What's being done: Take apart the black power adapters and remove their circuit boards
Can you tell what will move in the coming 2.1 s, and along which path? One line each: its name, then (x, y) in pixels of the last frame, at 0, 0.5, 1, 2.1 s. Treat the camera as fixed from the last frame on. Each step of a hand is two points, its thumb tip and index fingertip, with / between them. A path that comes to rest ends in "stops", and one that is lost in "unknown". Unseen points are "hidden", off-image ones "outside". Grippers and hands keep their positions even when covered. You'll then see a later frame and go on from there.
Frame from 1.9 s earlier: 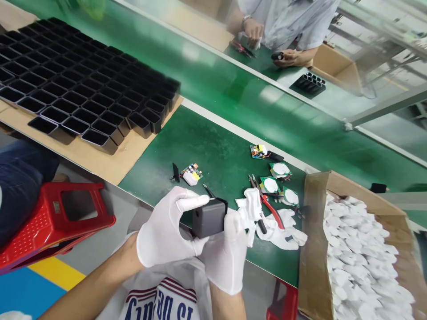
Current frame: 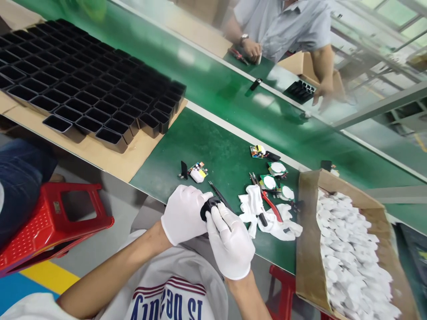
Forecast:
black power adapter shell: (209, 209) (208, 210) (221, 213) (224, 221)
left hand: (208, 206)/(211, 198) (207, 207)/(208, 198) (197, 209)/(193, 190) (171, 172)/(170, 168)
right hand: (214, 215)/(213, 208) (211, 212)/(209, 207) (216, 213)/(219, 209) (210, 225)/(217, 205)

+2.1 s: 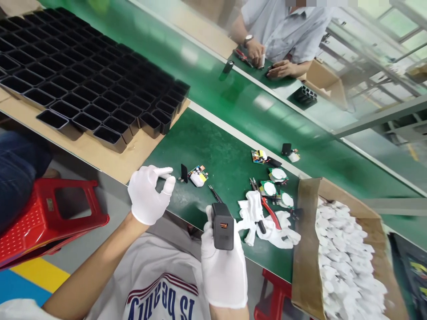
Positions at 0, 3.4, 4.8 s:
black power adapter shell: (223, 228) (218, 207) (218, 236)
green circuit board with white pad and plug cap: hidden (222, 200) (217, 241)
left hand: (171, 174)/(170, 170) (223, 202)/(224, 184) (232, 256)/(226, 229)
right hand: (208, 231)/(216, 210) (262, 161)/(255, 157) (247, 211)/(256, 220)

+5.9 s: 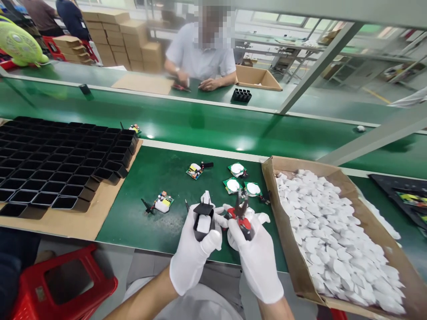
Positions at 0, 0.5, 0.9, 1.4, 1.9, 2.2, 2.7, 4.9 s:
black power adapter shell: (204, 221) (173, 235) (164, 240) (167, 242) (173, 237) (191, 232) (192, 241) hidden
green circuit board with white pad and plug cap: (204, 224) (182, 234) (174, 238) (180, 237) (183, 234) (199, 228) (201, 234) (201, 252)
red and black pliers: (218, 215) (216, 234) (213, 255) (214, 256) (212, 243) (227, 238) (234, 245) (230, 269)
left hand: (221, 226)/(212, 208) (184, 247)/(183, 214) (167, 239)/(173, 212) (157, 239)/(174, 217) (166, 229)/(176, 219) (183, 221)/(184, 223) (181, 227)/(182, 230) (179, 254)/(187, 250)

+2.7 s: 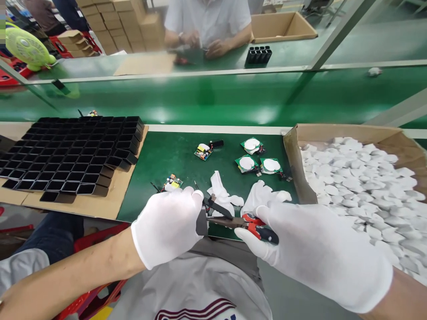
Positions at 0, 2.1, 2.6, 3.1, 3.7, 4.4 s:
black power adapter shell: (202, 221) hidden hidden (177, 223) (193, 216) (169, 223)
green circuit board with white pad and plug cap: (209, 214) (211, 232) (217, 263) (223, 210) (228, 172) (228, 172)
red and black pliers: (247, 225) (244, 249) hidden hidden (263, 192) hidden
left hand: (189, 208)/(191, 211) (190, 233)/(198, 229) (182, 261)/(191, 263) (179, 219)/(178, 214) (203, 221)/(196, 207) (192, 239)/(174, 206)
right hand: (241, 222)/(255, 216) (232, 250)/(252, 256) unknown

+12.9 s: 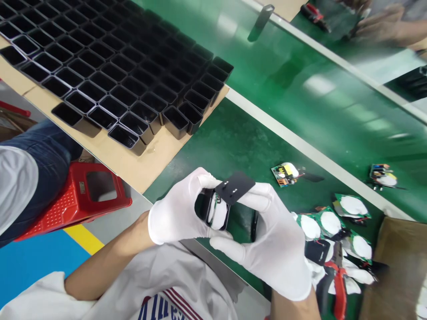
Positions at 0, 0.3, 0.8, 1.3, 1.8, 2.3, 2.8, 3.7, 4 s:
black power adapter shell: (208, 207) (208, 208) (209, 209) (210, 209) (207, 190) (226, 212) (313, 300) (218, 216) (219, 217)
circuit board with yellow transformer and plug cap: (218, 212) (218, 211) (219, 212) (218, 213) (215, 190) (233, 214) (231, 214) (228, 214) (225, 219)
left hand: (229, 227)/(219, 197) (221, 218)/(219, 195) (220, 217)/(220, 200) (230, 236)/(219, 200) (234, 215)/(213, 180) (242, 221)/(229, 197) outside (208, 225)/(218, 206) (227, 221)/(216, 215)
right hand: (206, 234)/(225, 195) (211, 222)/(225, 201) (216, 218)/(228, 201) (213, 224)/(227, 204) (223, 209)/(232, 184) (235, 226)/(240, 205) (312, 290)/(286, 229) (226, 229)/(223, 207) (229, 232)/(236, 212)

